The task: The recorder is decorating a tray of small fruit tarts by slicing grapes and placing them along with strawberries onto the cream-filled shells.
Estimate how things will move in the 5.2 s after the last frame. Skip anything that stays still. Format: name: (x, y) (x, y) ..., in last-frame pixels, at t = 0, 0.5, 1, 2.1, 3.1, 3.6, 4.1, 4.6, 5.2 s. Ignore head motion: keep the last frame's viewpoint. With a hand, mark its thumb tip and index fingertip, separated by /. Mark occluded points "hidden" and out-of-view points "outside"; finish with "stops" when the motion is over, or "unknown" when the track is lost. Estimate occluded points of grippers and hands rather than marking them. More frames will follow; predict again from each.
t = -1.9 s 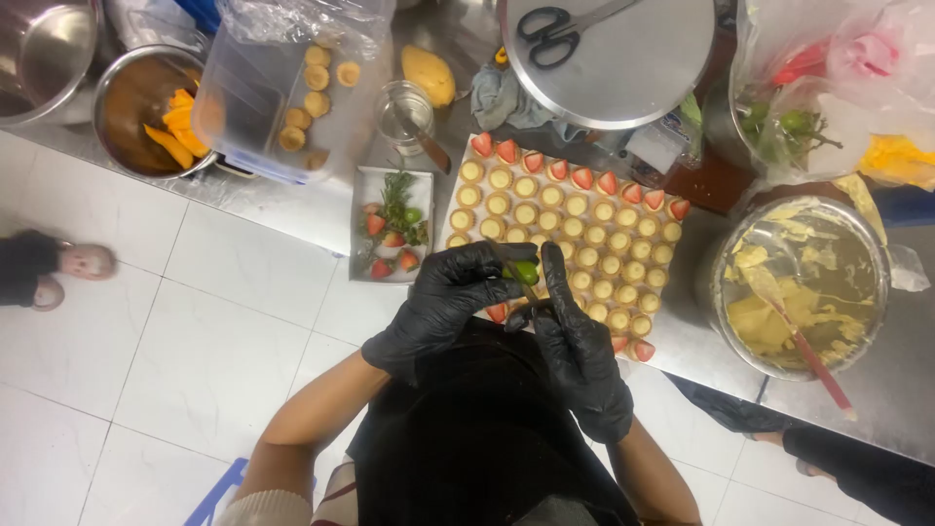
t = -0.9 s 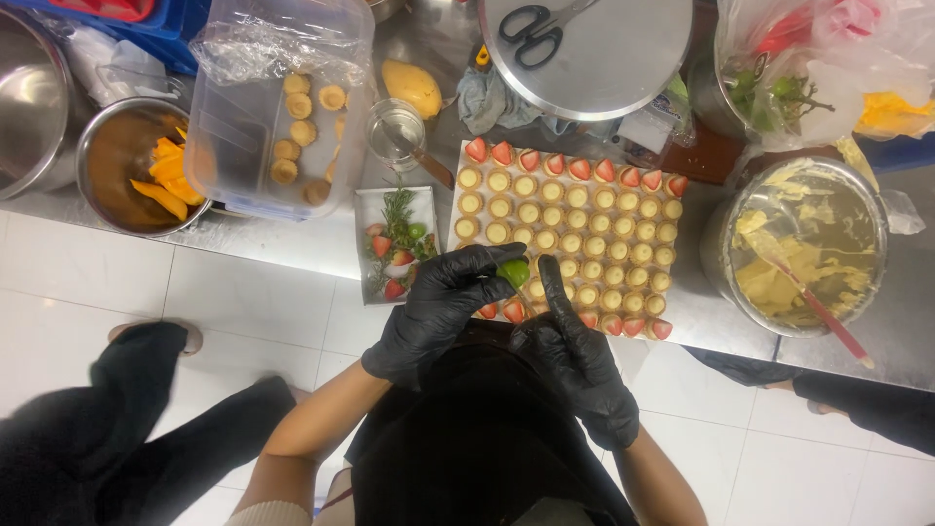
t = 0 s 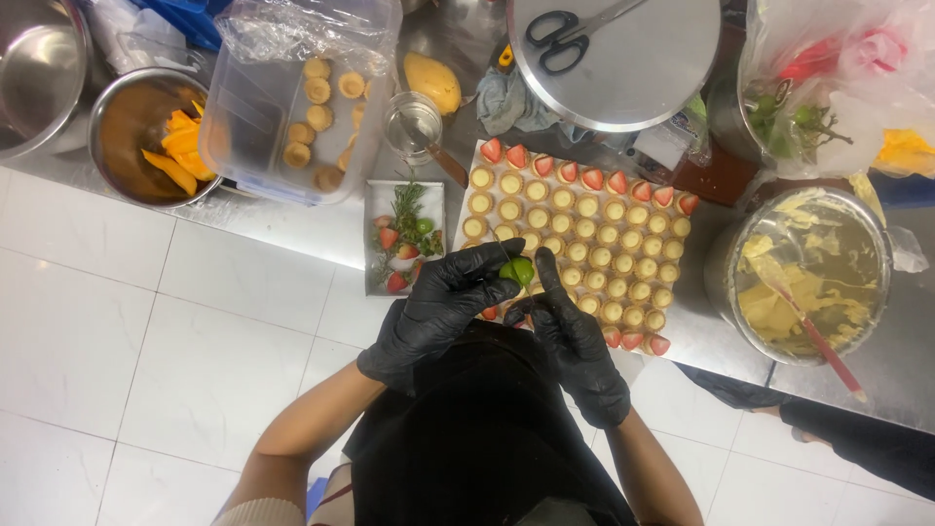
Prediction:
orange-handled paring knife: (526, 297) (510, 283) (482, 246) (474, 242) (477, 314) (487, 309) (502, 331) (532, 264) (522, 260)
green grape, cut to a half: (517, 270) (488, 277) (467, 269) (398, 270) (454, 291) (481, 318) (479, 274) (510, 278) (499, 274)
left hand: (511, 289)/(523, 246) (476, 289)/(487, 265) (462, 277)/(466, 268) (399, 267)/(406, 244) (455, 300)/(463, 272) (477, 320)/(488, 288) (477, 287)/(484, 248) (503, 283)/(507, 255) (497, 270)/(507, 250)
right hand: (533, 311)/(543, 256) (522, 297)/(498, 273) (472, 280)/(468, 270) (471, 267)/(482, 264) (485, 323)/(481, 279) (497, 320)/(489, 279) (514, 350)/(506, 298) (523, 286)/(524, 259) (518, 288)/(527, 268)

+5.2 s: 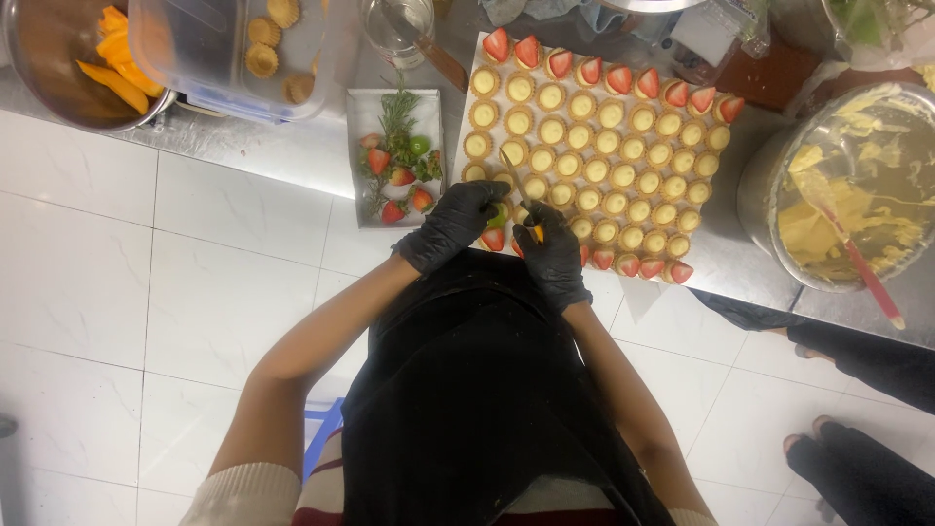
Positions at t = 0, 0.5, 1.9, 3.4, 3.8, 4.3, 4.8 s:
orange-handled paring knife: (523, 197) (524, 199) (546, 231) (538, 244) (561, 254) (616, 276) (628, 263)
left hand: (495, 210)/(506, 186) (493, 205)/(509, 192) (482, 214)/(506, 193) (487, 209)/(503, 188) (633, 151)/(658, 116) (823, 31)/(811, 19) (776, 26)/(775, 1)
right hand: (519, 229)/(529, 206) (520, 231)/(532, 208) (555, 261)/(563, 230) (543, 266)/(550, 239) (569, 287)/(573, 262) (628, 305)/(616, 280) (638, 301)/(628, 272)

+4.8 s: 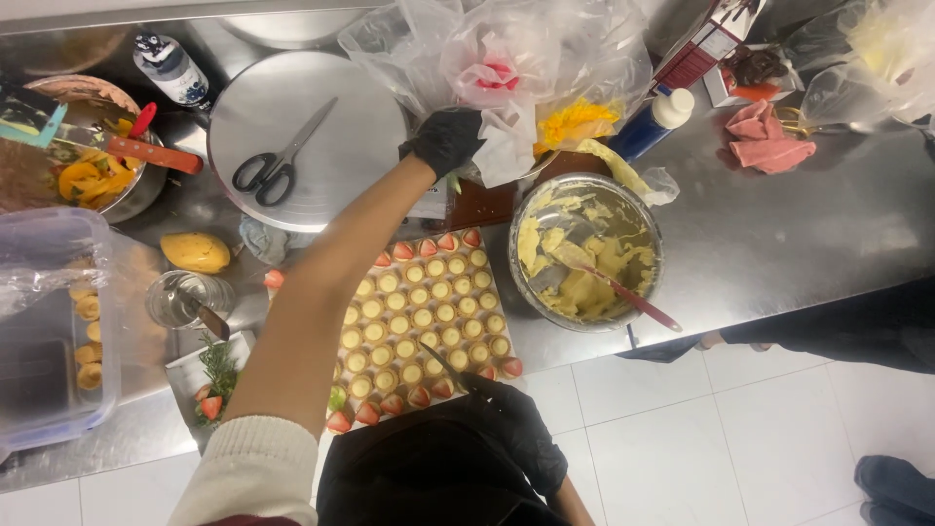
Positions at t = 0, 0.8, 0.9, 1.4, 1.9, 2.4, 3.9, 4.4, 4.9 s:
orange-handled paring knife: (456, 376) (480, 345) (439, 361) (375, 416) (382, 439) (366, 411) (382, 436) (368, 437) (347, 412)
green grape, cut to a half: hidden (435, 310) (414, 345) (377, 413) (345, 425) (349, 437) (340, 417) (337, 417) (353, 423)
left hand: (488, 140)/(475, 127) (434, 325)/(456, 285) (409, 369)/(424, 319) (372, 433)/(370, 411) (355, 450)/(353, 413) (342, 462)/(344, 425) (354, 443)/(347, 407) (340, 444)/(332, 408) (353, 449)/(351, 400)
right hand: (474, 405)/(465, 379) (487, 366)/(494, 312) (456, 388)/(462, 330) (400, 439)/(390, 381) (401, 463)/(390, 400) (400, 447)/(389, 383) (397, 469)/(388, 391) (384, 457)/(372, 386) (380, 446)/(362, 390)

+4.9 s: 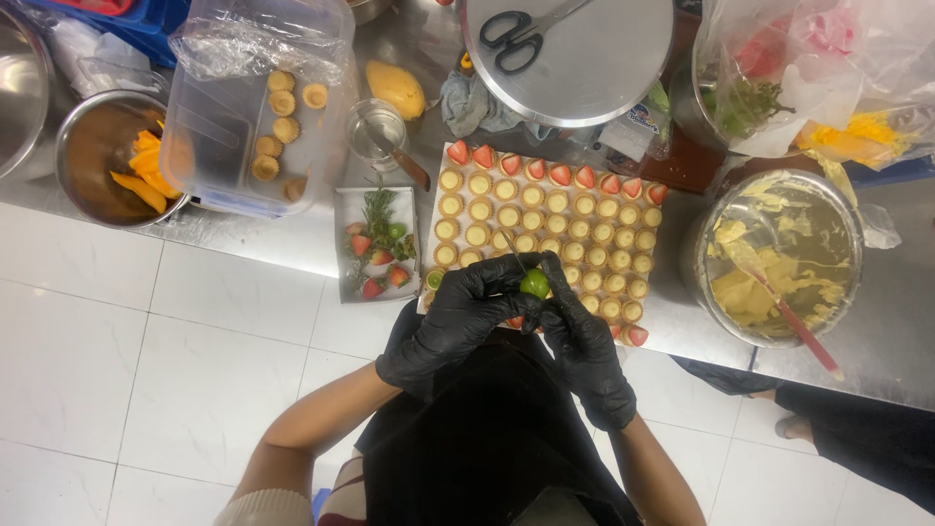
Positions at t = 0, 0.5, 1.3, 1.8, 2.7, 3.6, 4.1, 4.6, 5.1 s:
orange-handled paring knife: (526, 273) (552, 293) (554, 268) (503, 259) (523, 298) (526, 310) (571, 322) (590, 338) (588, 341)
green grape, cut to a half: (535, 283) (535, 292) (533, 283) (522, 280) (499, 275) (511, 286) (522, 274) (531, 291) (529, 288)
left hand: (528, 305)/(538, 264) (519, 296)/(531, 279) (528, 289)/(527, 278) (449, 237)/(452, 226) (494, 281)/(502, 258) (510, 296)/(520, 272) (520, 282)/(529, 263) (531, 297)/(534, 284) (519, 297)/(531, 285)
right hand: (541, 317)/(552, 261) (568, 315)/(544, 289) (541, 291)/(537, 278) (501, 286)/(508, 280) (526, 299)/(508, 269) (531, 334)/(528, 291) (579, 378)/(563, 331) (599, 364)/(593, 328) (599, 369)/(593, 335)

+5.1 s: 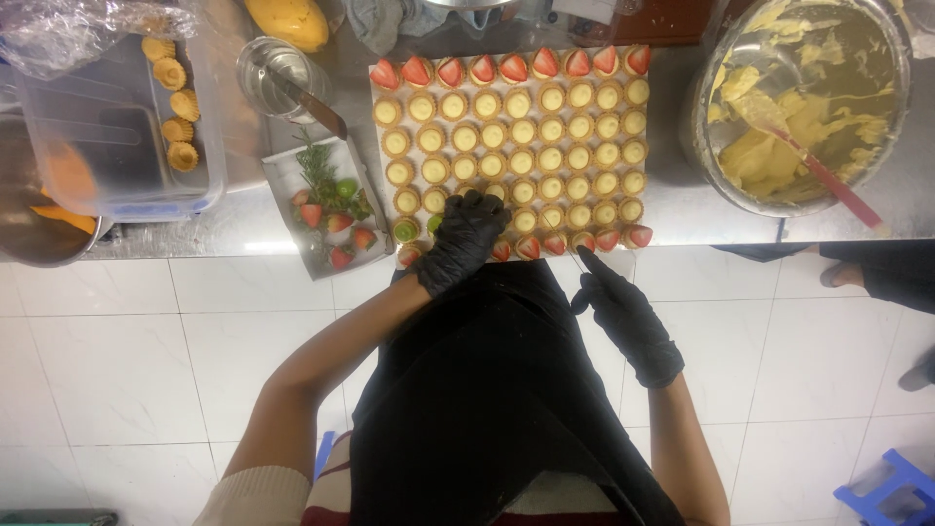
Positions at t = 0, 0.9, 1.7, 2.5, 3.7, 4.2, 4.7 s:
orange-handled paring knife: (579, 264) (567, 255) (614, 231) (611, 230) (669, 235) (577, 246) (528, 271)
green grape, cut to a half: hidden hidden hidden hidden (689, 85) (553, 206) (483, 262)
whole green grape: hidden hidden hidden hidden (650, 119) (511, 208) (440, 268)
left hand: (497, 233)/(507, 217) (480, 225)/(486, 214) outside outside (673, 66)/(694, 86) (549, 235)/(565, 179) (483, 297)/(493, 235)
right hand: (594, 293)/(583, 256) (573, 281)/(566, 253) (657, 302)/(606, 251) (650, 272)/(604, 240) (674, 252)/(622, 268) (592, 282)/(619, 207) (541, 299)/(543, 226)

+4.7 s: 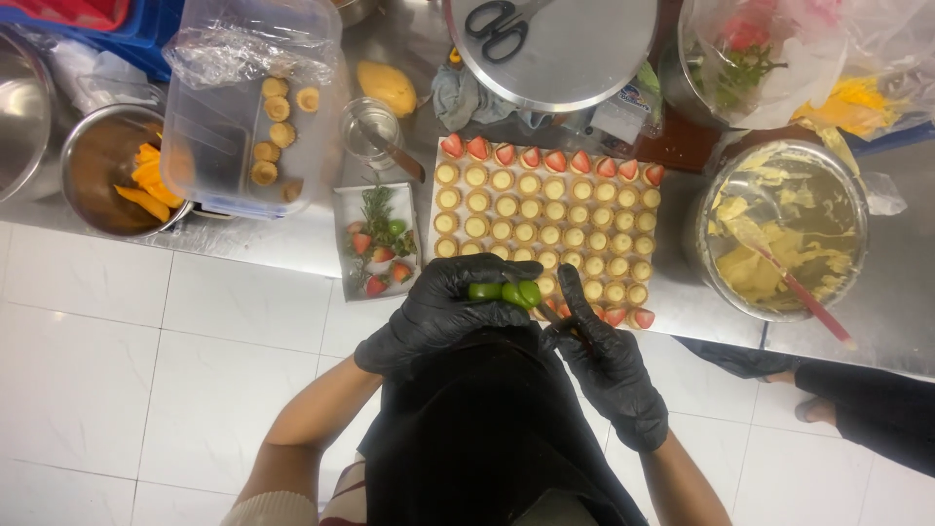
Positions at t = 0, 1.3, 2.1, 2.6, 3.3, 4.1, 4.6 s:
orange-handled paring knife: (549, 313) (527, 283) (590, 308) (585, 271) (554, 262) (604, 265) (645, 325)
green grape, cut to a half: (522, 294) (528, 283) (561, 307) (553, 308) (495, 246) hidden hidden
green grape half: hidden hidden hidden (575, 293) (553, 277) stops
whole green grape: (485, 292) (494, 292) (538, 322) (541, 317) (470, 245) (503, 269) (519, 265)
left hand: (517, 321)/(532, 274) (524, 307)/(538, 295) (545, 309)/(553, 307) (552, 303)/(551, 303) (499, 259)/(512, 237) (525, 278)/(533, 262) (574, 281)/(578, 278)
right hand: (555, 340)/(568, 277) (543, 320)/(541, 272) (561, 320)/(563, 284) (571, 304)/(562, 296) (551, 285)/(558, 275) (584, 280)/(592, 278) (630, 318)/(634, 308)

